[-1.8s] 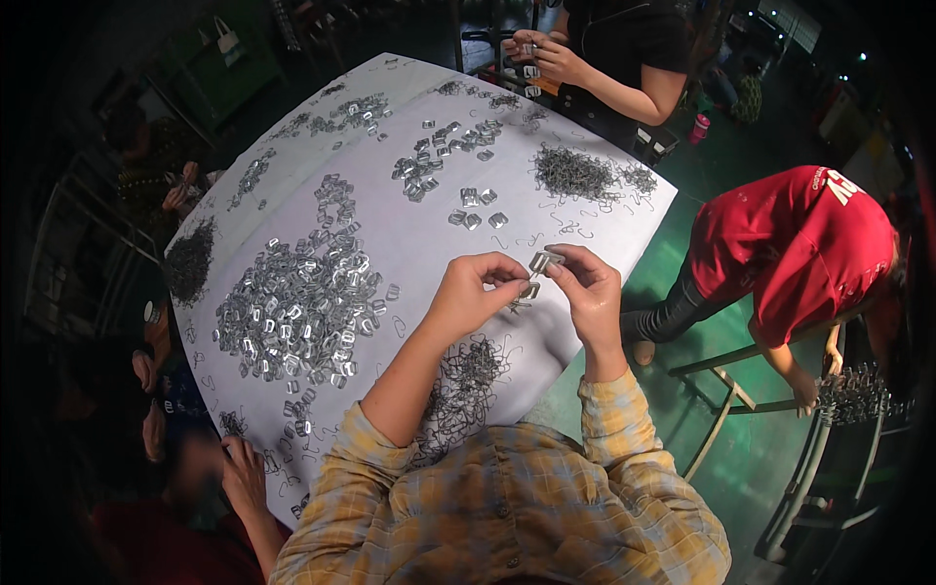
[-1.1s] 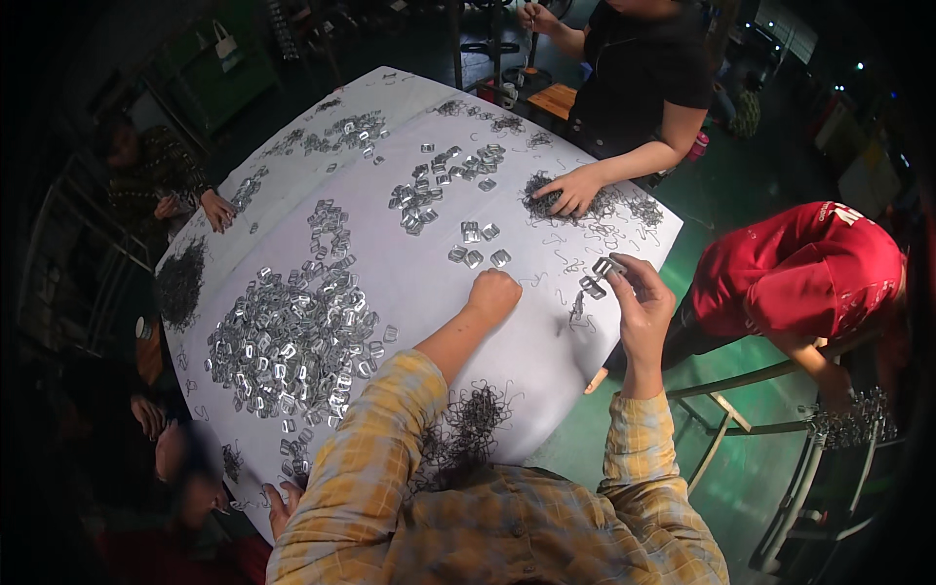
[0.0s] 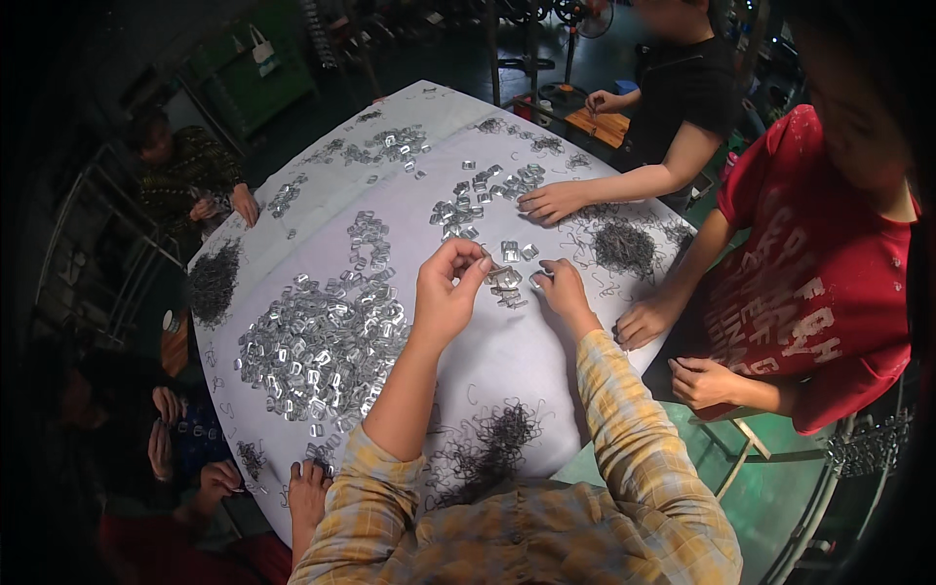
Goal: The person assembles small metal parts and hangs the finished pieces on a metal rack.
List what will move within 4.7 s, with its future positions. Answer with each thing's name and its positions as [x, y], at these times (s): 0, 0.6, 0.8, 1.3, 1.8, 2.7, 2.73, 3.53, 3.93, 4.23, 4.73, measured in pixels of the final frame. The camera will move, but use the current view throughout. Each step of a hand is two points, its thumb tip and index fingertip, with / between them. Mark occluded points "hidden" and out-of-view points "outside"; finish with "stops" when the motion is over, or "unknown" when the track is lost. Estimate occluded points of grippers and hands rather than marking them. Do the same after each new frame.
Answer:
chain of metal buckles and hooks: [506, 285] [493, 311] [506, 311] [528, 319] [654, 405] [656, 458] [654, 459] [619, 453] [609, 455] [594, 465] [596, 456]
left hand: [487, 261]/[483, 259] [478, 281]/[475, 278] [498, 286]/[496, 281] [520, 296]/[520, 291] [464, 249]/[450, 232] [570, 297]/[567, 297] [572, 297]/[568, 298] [616, 449]/[615, 441] [604, 449]/[604, 446] [586, 458]/[587, 455] [590, 449]/[590, 444]
right hand: [537, 279]/[540, 264] [544, 301]/[552, 284] [527, 280]/[530, 267] [545, 283]/[539, 255] [693, 403]/[714, 370] [664, 460]/[670, 439] [661, 461]/[666, 440] [627, 452]/[637, 430] [618, 434]/[623, 418] [569, 368]/[569, 355] [583, 368]/[586, 358]

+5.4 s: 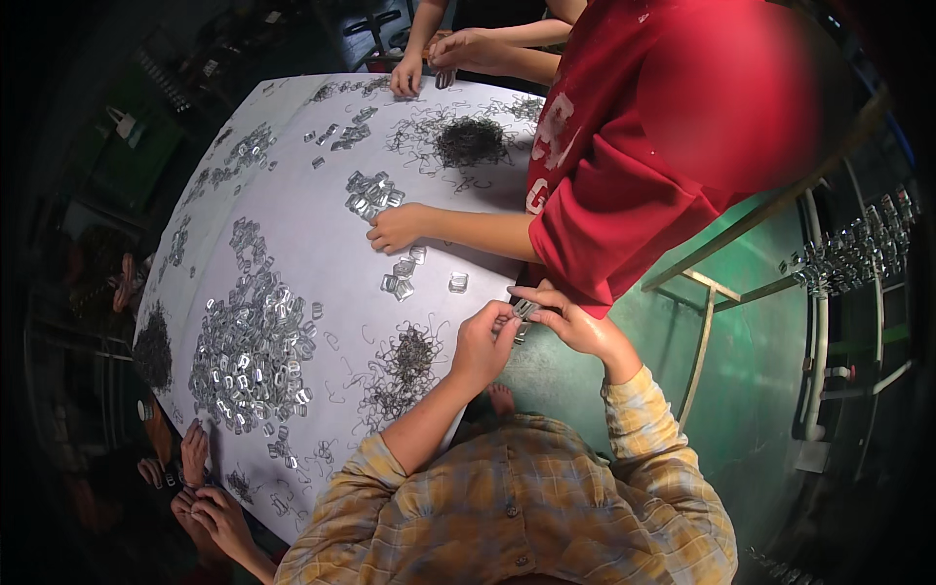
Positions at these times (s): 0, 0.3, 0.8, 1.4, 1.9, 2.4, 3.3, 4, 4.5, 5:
chain of metal buckles and hooks: [519, 328] [520, 326] [525, 316] [526, 321] [504, 319] [492, 324] [484, 332] [485, 341] [496, 334] [495, 344]
silver metal buckle: [458, 281] [458, 281] [458, 281] [458, 281] [458, 281] [458, 281] [458, 281] [479, 285] [496, 318] [500, 326]
left hand: [515, 320]/[512, 318] [519, 323]/[514, 320] [481, 243]/[479, 242] [489, 262]/[489, 261] [494, 307]/[491, 304] [480, 315]/[480, 313] [471, 325]/[472, 322] [473, 332]/[473, 328] [489, 331]/[486, 326] [486, 341]/[489, 334]
right hand: [533, 318]/[514, 289] [536, 312]/[517, 287] [539, 315]/[531, 302] [535, 318]/[529, 301] [510, 320]/[510, 295] [501, 323]/[498, 296] [495, 327]/[489, 298] [481, 280]/[478, 278] [507, 329]/[481, 301] [503, 334]/[491, 318]

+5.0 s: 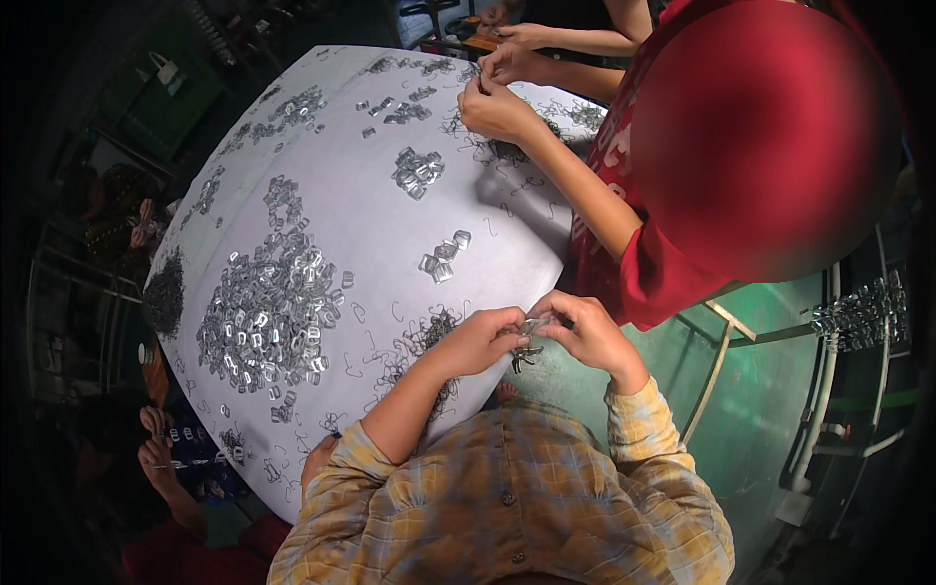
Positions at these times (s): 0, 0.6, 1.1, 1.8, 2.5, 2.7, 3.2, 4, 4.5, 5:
chain of metal buckles and hooks: [528, 341] [544, 325] [542, 319] [523, 319] [509, 332] [512, 327] [523, 327] [557, 318] [541, 326] [529, 327]
silver metal buckle: hidden hidden [489, 271] [489, 271] [497, 275] [512, 295] [528, 302] hidden hidden hidden
left hand: [519, 336]/[522, 330] [491, 248]/[494, 236] [482, 241]/[482, 239] [514, 312]/[512, 310] [495, 316]/[493, 313] [504, 312]/[502, 308] [520, 317]/[518, 313] [498, 228]/[497, 228] [533, 287]/[530, 286] [518, 309]/[515, 309]
right hand: [539, 331]/[531, 314] [555, 328]/[547, 315] [550, 320]/[550, 305] [529, 325]/[529, 311] [499, 271]/[502, 269] [514, 283]/[516, 291] [529, 292]/[529, 295] [565, 325]/[569, 313] [548, 321]/[551, 315] [530, 330]/[536, 321]

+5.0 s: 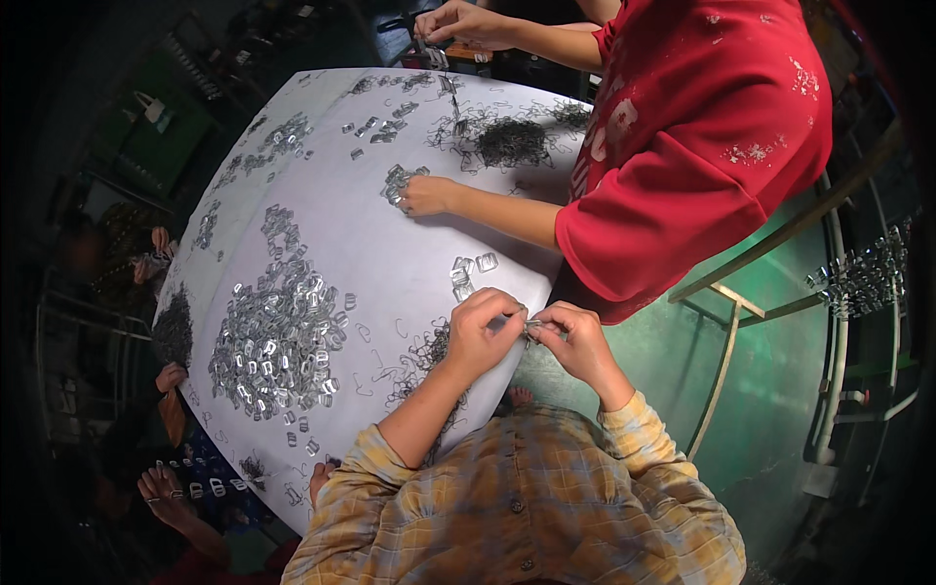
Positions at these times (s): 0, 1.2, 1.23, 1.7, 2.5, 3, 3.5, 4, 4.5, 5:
chain of metal buckles and hooks: [531, 331] [523, 335] [523, 335] [520, 335] [519, 334] [523, 326] [521, 325] [522, 340] [534, 350] [542, 335]
left hand: [519, 314]/[515, 315] [506, 314]/[504, 315] [506, 315]/[505, 315] [504, 322]/[504, 321] [499, 319]/[497, 317] [496, 311]/[495, 309] [495, 316]/[496, 320] [501, 333]/[503, 325] [525, 336]/[528, 330] [537, 342]/[536, 336]
right hand: [533, 333]/[537, 324] [526, 333]/[528, 325] [526, 333]/[528, 325] [525, 336]/[525, 329] [525, 332]/[526, 324] [529, 323]/[529, 315] [528, 325]/[530, 318] [526, 339]/[527, 331] [540, 353]/[535, 344] [545, 322]/[539, 312]

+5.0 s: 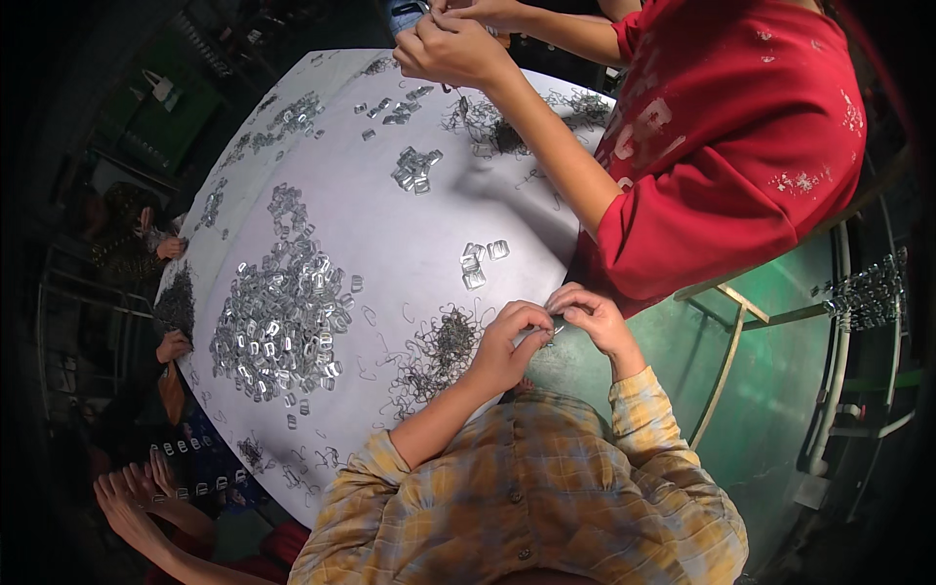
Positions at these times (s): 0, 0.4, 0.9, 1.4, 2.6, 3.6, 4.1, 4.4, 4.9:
chain of metal buckles and hooks: [551, 326] [553, 347] [549, 335] [559, 340] [553, 356] [572, 335] [558, 333] [553, 327] [542, 340]
silver metal buckle: [497, 249] [501, 251] [572, 304] [570, 327] hidden hidden hidden hidden hidden
left hand: [546, 333]/[545, 328] [545, 343]/[548, 336] [550, 321]/[549, 318] [552, 334]/[556, 329] [551, 348]/[563, 328] [506, 264]/[502, 259] [515, 267]/[514, 268] [542, 328]/[541, 320] [532, 331]/[533, 324]
right hand: [554, 313]/[548, 302] [500, 254]/[509, 243] [570, 314]/[569, 306] [575, 337]/[575, 326] [584, 342]/[583, 331] [585, 335]/[586, 326] [569, 333]/[572, 326] [561, 332]/[564, 324] [550, 318]/[552, 308]

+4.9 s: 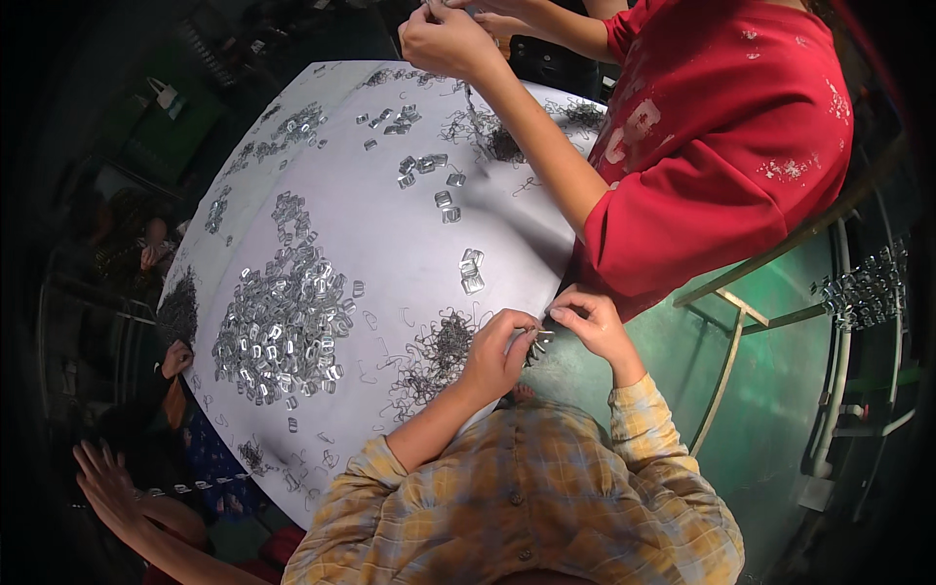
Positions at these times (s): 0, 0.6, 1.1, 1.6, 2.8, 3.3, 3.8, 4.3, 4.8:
chain of metal buckles and hooks: [538, 342] [536, 348] [540, 322] [544, 319] [561, 328] [546, 328] [539, 330] [538, 336] [535, 338]
silver metal buckle: [472, 282] [468, 268] [551, 294] [548, 298] hidden hidden hidden hidden hidden
left hand: [528, 334]/[529, 327] [525, 344]/[527, 337] [534, 316]/[532, 310] [538, 314]/[533, 307] [495, 257]/[503, 251] [511, 257]/[508, 253] [523, 312]/[525, 306] [533, 323]/[535, 321] [537, 319]/[536, 315]
right hand: [547, 320]/[548, 312] [484, 271]/[476, 263] [559, 305]/[556, 292] [555, 307]/[549, 296] [572, 329]/[571, 323] [555, 333]/[555, 324] [543, 327]/[547, 319] [544, 337]/[545, 330] [545, 328]/[545, 321]

